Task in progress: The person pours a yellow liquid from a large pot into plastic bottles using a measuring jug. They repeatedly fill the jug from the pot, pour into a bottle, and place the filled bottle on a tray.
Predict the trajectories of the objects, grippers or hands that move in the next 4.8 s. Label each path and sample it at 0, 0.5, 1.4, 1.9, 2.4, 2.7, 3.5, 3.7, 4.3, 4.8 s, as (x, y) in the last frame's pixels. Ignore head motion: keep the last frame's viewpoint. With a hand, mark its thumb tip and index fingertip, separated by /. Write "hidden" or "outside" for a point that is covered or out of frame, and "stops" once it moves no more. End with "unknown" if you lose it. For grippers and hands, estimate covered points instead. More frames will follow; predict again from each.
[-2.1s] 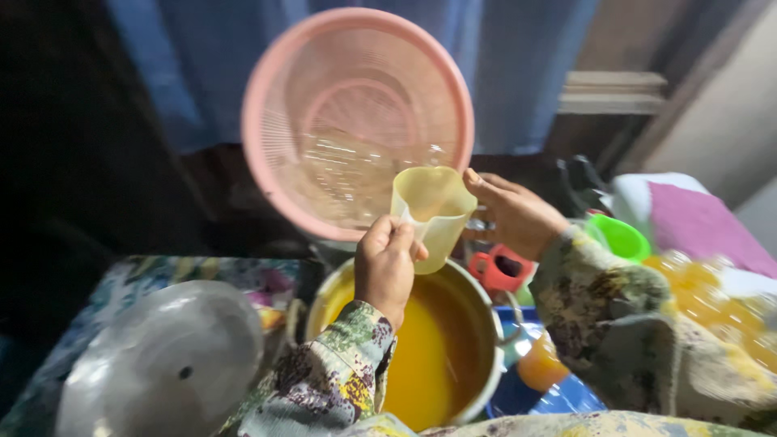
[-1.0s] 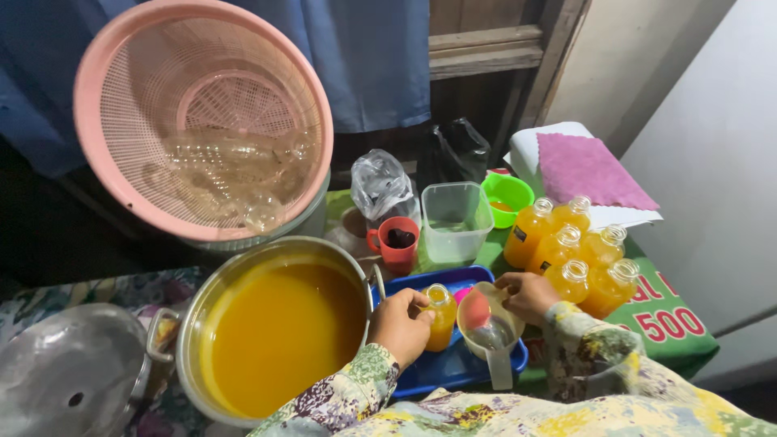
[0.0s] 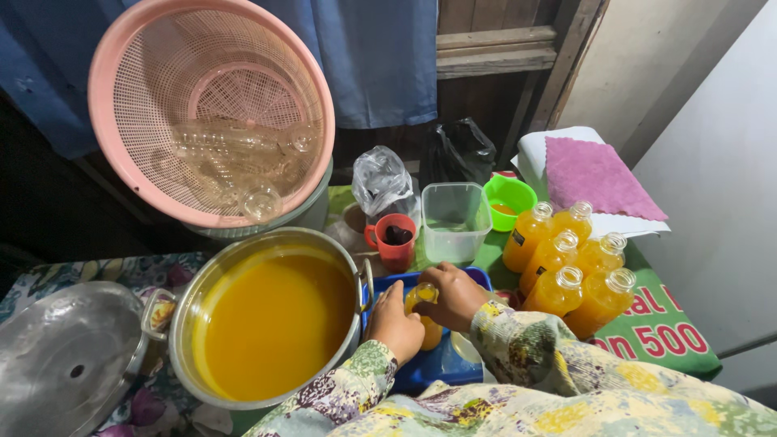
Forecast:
plastic bottle full of yellow drink: (424, 316) (421, 316) (548, 267) (598, 297) (672, 318) (715, 288) (636, 262) (632, 262) (643, 256) (643, 256)
left hand: (414, 313)/(397, 280) (406, 306)/(399, 272) (491, 263)/(481, 230) (536, 272)/(528, 230) (558, 269)/(556, 230) (584, 252)/(580, 215) (618, 243)/(602, 208) (616, 241)/(599, 210) (615, 239)/(597, 204) (578, 217)/(559, 165)
right hand: (418, 310)/(422, 282) (418, 302)/(423, 281) (559, 236)/(571, 217) (620, 264)/(632, 247) (717, 284)/(735, 273) (745, 256)/(760, 246) (647, 255)/(650, 236) (643, 255)/(643, 235) (633, 224)/(650, 189) (595, 205)/(613, 149)

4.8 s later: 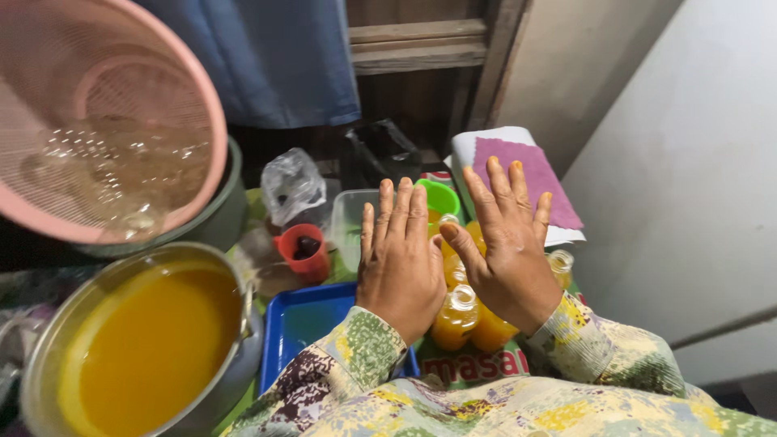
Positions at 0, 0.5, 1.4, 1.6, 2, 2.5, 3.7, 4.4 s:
translucent measuring jug: (377, 326) (377, 326) (377, 326) (377, 326) (377, 326) (377, 326) (377, 326) (411, 329)
clear plastic bottle: (112, 204) (112, 204) (112, 204) (112, 204) (112, 204) (172, 192) (231, 261) (392, 234)
left hand: (433, 243)/(415, 187) (244, 260)/(217, 205) (116, 256)/(87, 209) (114, 251)/(86, 207) (134, 239)/(122, 215) (166, 226)/(174, 225) (246, 281)/(250, 238) (413, 382)/(419, 370)

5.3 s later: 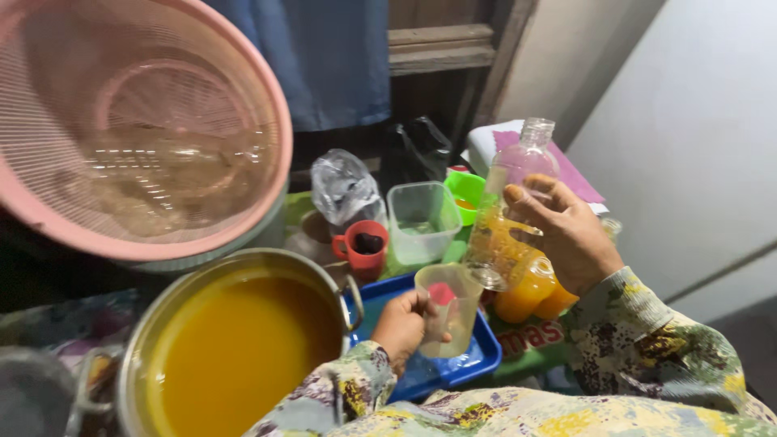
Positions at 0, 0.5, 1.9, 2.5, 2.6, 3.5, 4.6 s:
translucent measuring jug: (446, 310) (327, 305) (236, 342) (282, 344) (287, 338) (317, 271) (326, 239)
clear plastic bottle: (510, 209) (420, 208) (375, 254) (392, 273) (395, 279) (406, 294) (420, 278)
left hand: (430, 324)/(435, 312) (280, 274)/(279, 274) (270, 358)/(260, 340) (265, 327)/(253, 342) (267, 320)/(256, 334) (294, 239)/(278, 253) (308, 189)/(291, 204)
right hand: (519, 193)/(519, 182) (428, 188)/(437, 169) (386, 239)/(406, 202) (393, 275)/(419, 218) (396, 281)/(419, 223) (408, 291)/(428, 238) (405, 299)/(431, 238)

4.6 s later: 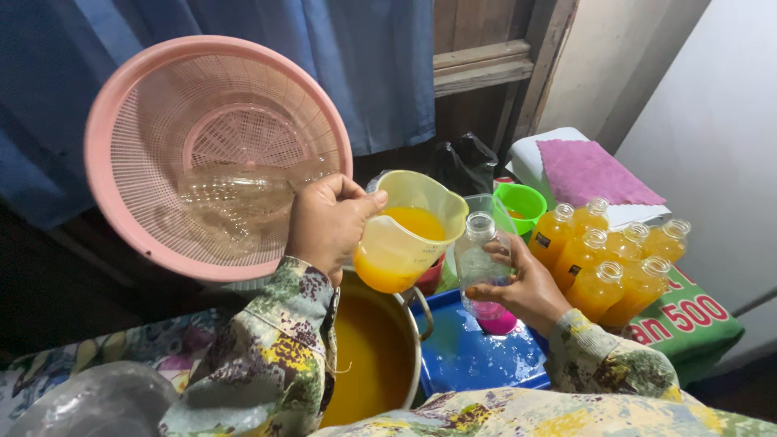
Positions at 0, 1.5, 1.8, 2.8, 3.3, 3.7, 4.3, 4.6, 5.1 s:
translucent measuring jug: (407, 233) (419, 253) (421, 251) (424, 248) stops
clear plastic bottle: (486, 269) (481, 293) (482, 293) (481, 294) stops
left hand: (383, 193)/(370, 207) (421, 204)/(398, 212) (425, 202)/(400, 210) (431, 199)/(406, 206) stops
right hand: (469, 294)/(488, 236) (466, 318)/(481, 258) (468, 320)/(480, 257) (468, 321)/(479, 261) (468, 319)/(478, 262) (467, 319)/(479, 259) (466, 319)/(477, 261) stops

